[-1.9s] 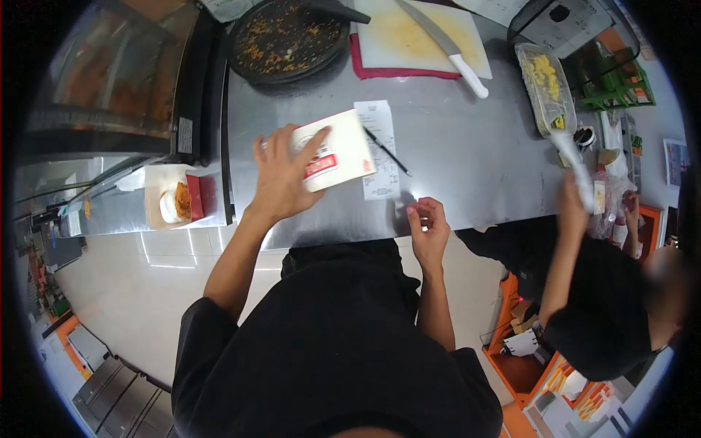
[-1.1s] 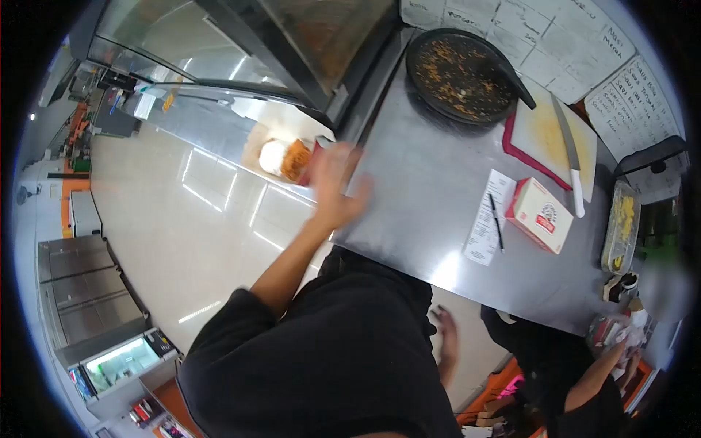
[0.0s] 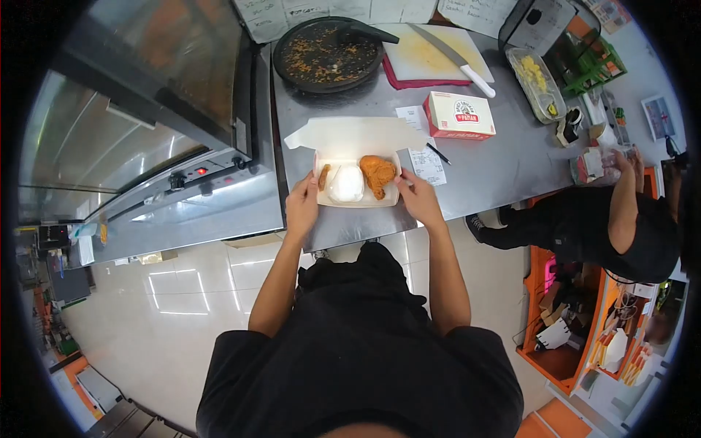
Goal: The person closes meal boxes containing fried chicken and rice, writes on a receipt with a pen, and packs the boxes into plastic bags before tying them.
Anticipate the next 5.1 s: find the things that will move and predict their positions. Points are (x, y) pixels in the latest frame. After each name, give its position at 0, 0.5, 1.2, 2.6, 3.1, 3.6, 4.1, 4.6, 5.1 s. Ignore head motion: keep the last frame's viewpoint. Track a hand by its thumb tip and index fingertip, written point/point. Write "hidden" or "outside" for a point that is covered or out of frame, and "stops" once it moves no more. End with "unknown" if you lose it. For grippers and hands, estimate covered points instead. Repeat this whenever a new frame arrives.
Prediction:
white and red meal box: (357, 175) (357, 179) (356, 183) (359, 187) (355, 188) (356, 183) (371, 163) (376, 157) (369, 160)
left hand: (313, 176)/(311, 170) (304, 167)/(300, 147) (321, 185)/(315, 152) (339, 215)/(345, 171) (337, 216)/(351, 185) (354, 213)/(366, 178) (379, 190)/(374, 159) (386, 182)/(378, 152) (377, 184)/(371, 155)
right hand: (401, 174)/(404, 161) (408, 180)/(409, 170) (393, 195)/(399, 182) (378, 211)/(370, 171) (376, 213)/(364, 182) (375, 208)/(369, 179) (581, 119)/(581, 121) (576, 125)/(574, 127) (569, 139)/(568, 140)

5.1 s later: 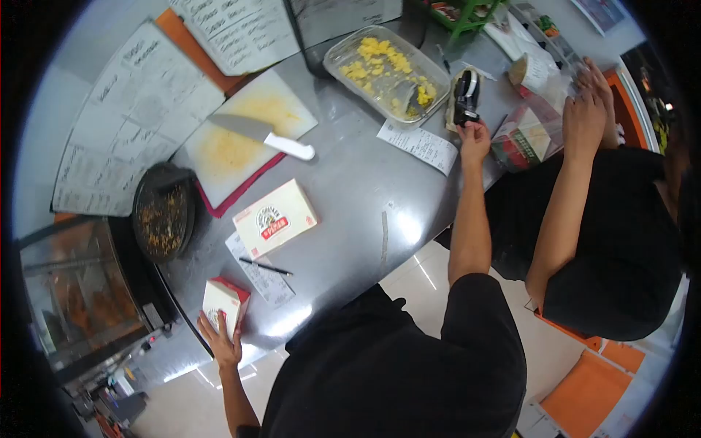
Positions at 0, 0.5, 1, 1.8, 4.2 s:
left hand: (236, 326)/(219, 309) (233, 329)/(219, 312) (232, 332)/(216, 321) (235, 328)/(221, 317) (301, 152)/(270, 128)
right hand: (469, 120)/(468, 121) (317, 251)/(314, 247) (233, 330)/(236, 321) (241, 317)/(252, 319) (559, 52)/(558, 53)

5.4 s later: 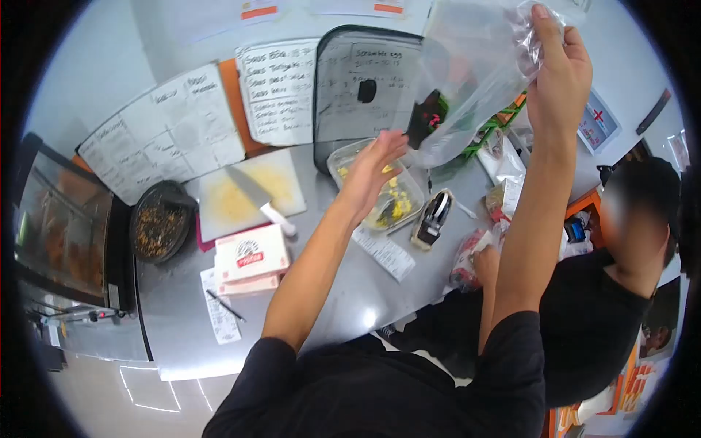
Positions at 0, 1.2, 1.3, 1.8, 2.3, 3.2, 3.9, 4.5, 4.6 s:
white and red meal box: (251, 253) (251, 253) (251, 253) (251, 253) (251, 253) (251, 253) (256, 309) (290, 335) (288, 343)
clear plastic carrier bag: (476, 77) (324, 408) (320, 414) (279, 399) (263, 388) (289, 334) (316, 351) (332, 316) (328, 316)
left hand: (384, 132)/(400, 131) (307, 406)/(305, 415) (281, 405)/(275, 419) (259, 390)/(257, 385) (233, 358)/(233, 350) (254, 355)/(237, 322) (280, 352)/(272, 326) (293, 351)/(287, 320) (290, 353)/(283, 321)
right hand: (541, 5)/outside (357, 402)/(359, 405) (364, 394)/(369, 398) (291, 404)/(288, 396) (301, 402)/(301, 385) (336, 340)/(328, 320) (285, 334)/(254, 276) (320, 355)/(288, 306) (318, 359)/(284, 312)

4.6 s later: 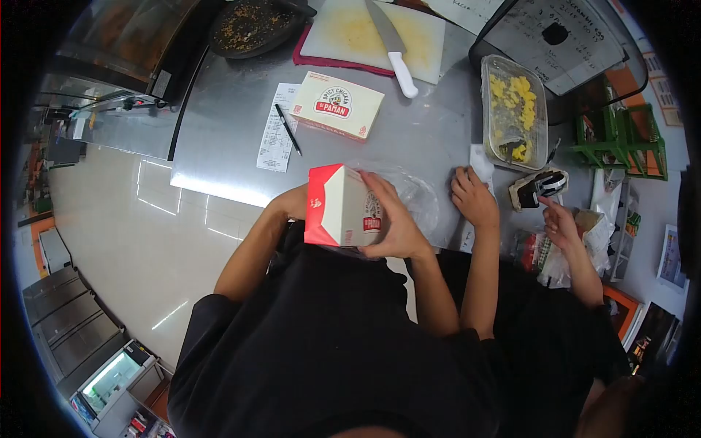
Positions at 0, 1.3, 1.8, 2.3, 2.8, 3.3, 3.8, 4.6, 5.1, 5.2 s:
white and red meal box: (336, 105) (338, 111) (372, 194) (368, 189) stops
white and red meal box: (345, 207) (374, 196) stops
clear plastic carrier bag: (403, 203) (381, 219) (380, 202) (381, 206) (370, 190) (358, 188) (361, 193) (351, 168) stops
left hand: (336, 218)/(350, 178) (319, 205)/(339, 161) (319, 197)/(343, 153) (318, 206)/(335, 166) (270, 169)/(297, 129) (240, 140)/(244, 134) (266, 182)/(271, 111) (397, 289)/(396, 280) (396, 324)/(396, 315) (416, 329)/(415, 320)
right hand: (366, 244)/(367, 171) (349, 159)/(346, 70) (373, 230)/(373, 162) (438, 203)/(438, 201) (478, 193)/(497, 186) (478, 201)/(505, 177) (460, 215)/(482, 199) (409, 341)/(411, 344) (511, 390)/(514, 391) (541, 386)/(542, 385)

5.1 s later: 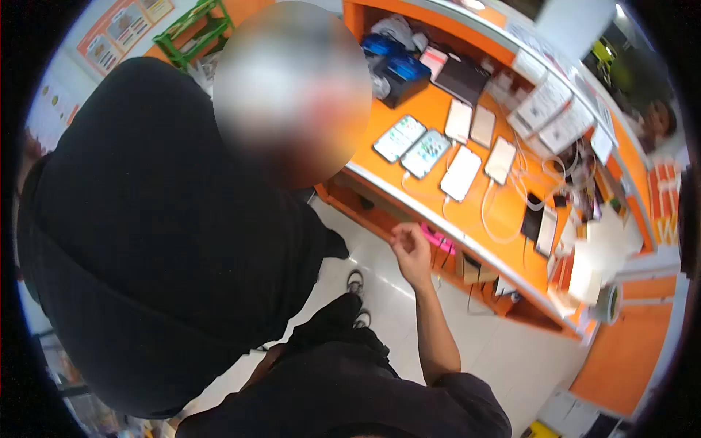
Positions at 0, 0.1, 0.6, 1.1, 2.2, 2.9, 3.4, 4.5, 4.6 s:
small bunch of clear plastic packets: hidden hidden hidden hidden (274, 34) (357, 91) (306, 429) (92, 339) (104, 346)
left hand: (282, 344)/(280, 340) (295, 329)/(293, 324) (319, 179)/(325, 165) (316, 86)/(316, 84) (283, 33)/(281, 39) (360, 94)/(354, 87) (320, 419)/(304, 417) (102, 347)/(101, 347) (102, 353)/(104, 354)
right hand: (392, 238)/(395, 230) (391, 172)/(393, 169) (321, 28)/(321, 27) (323, 30)/(324, 29) (322, 20)/(324, 21) outside (290, 433)/(289, 434) (95, 339)/(90, 338) (105, 345)/(103, 345)

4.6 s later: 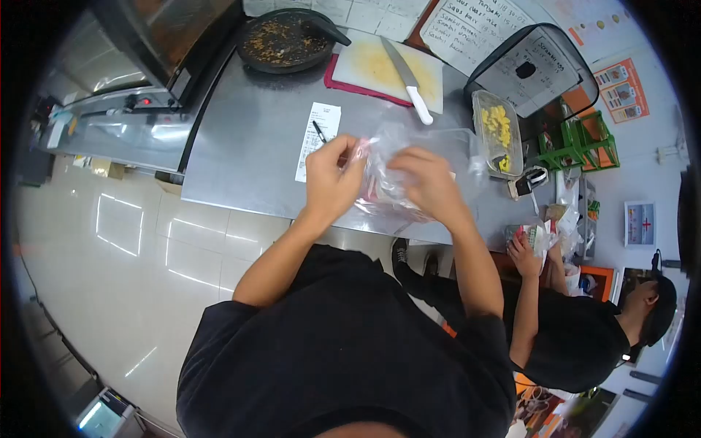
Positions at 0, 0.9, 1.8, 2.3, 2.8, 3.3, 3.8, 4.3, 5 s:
white and red meal box: (394, 186) (394, 186) (394, 186) (394, 186) (444, 206) (499, 183) (457, 197) (519, 156) (424, 171)
white and red meal box: hidden hidden hidden hidden hidden (502, 216) (458, 228) (497, 200) (415, 193)
clear plastic carrier bag: (405, 175) (421, 187) (421, 214) (382, 218) (421, 246) (448, 193) (413, 192) (476, 138) (408, 180)
left hand: (363, 150)/(359, 153) (447, 163)/(443, 139) (439, 202)/(452, 171) (410, 206)/(409, 195) (475, 205)/(480, 197) (545, 147)/(546, 132) (512, 171)/(522, 165) (562, 126)/(522, 118) (440, 159)/(433, 158)
right hand: (402, 173)/(395, 163) (513, 197)/(514, 189) (425, 193)/(425, 185) (393, 201)/(399, 182) (473, 195)/(451, 187) (529, 199)/(532, 181) (498, 189)/(480, 156) (518, 252)/(568, 229) (534, 214)/(539, 211)

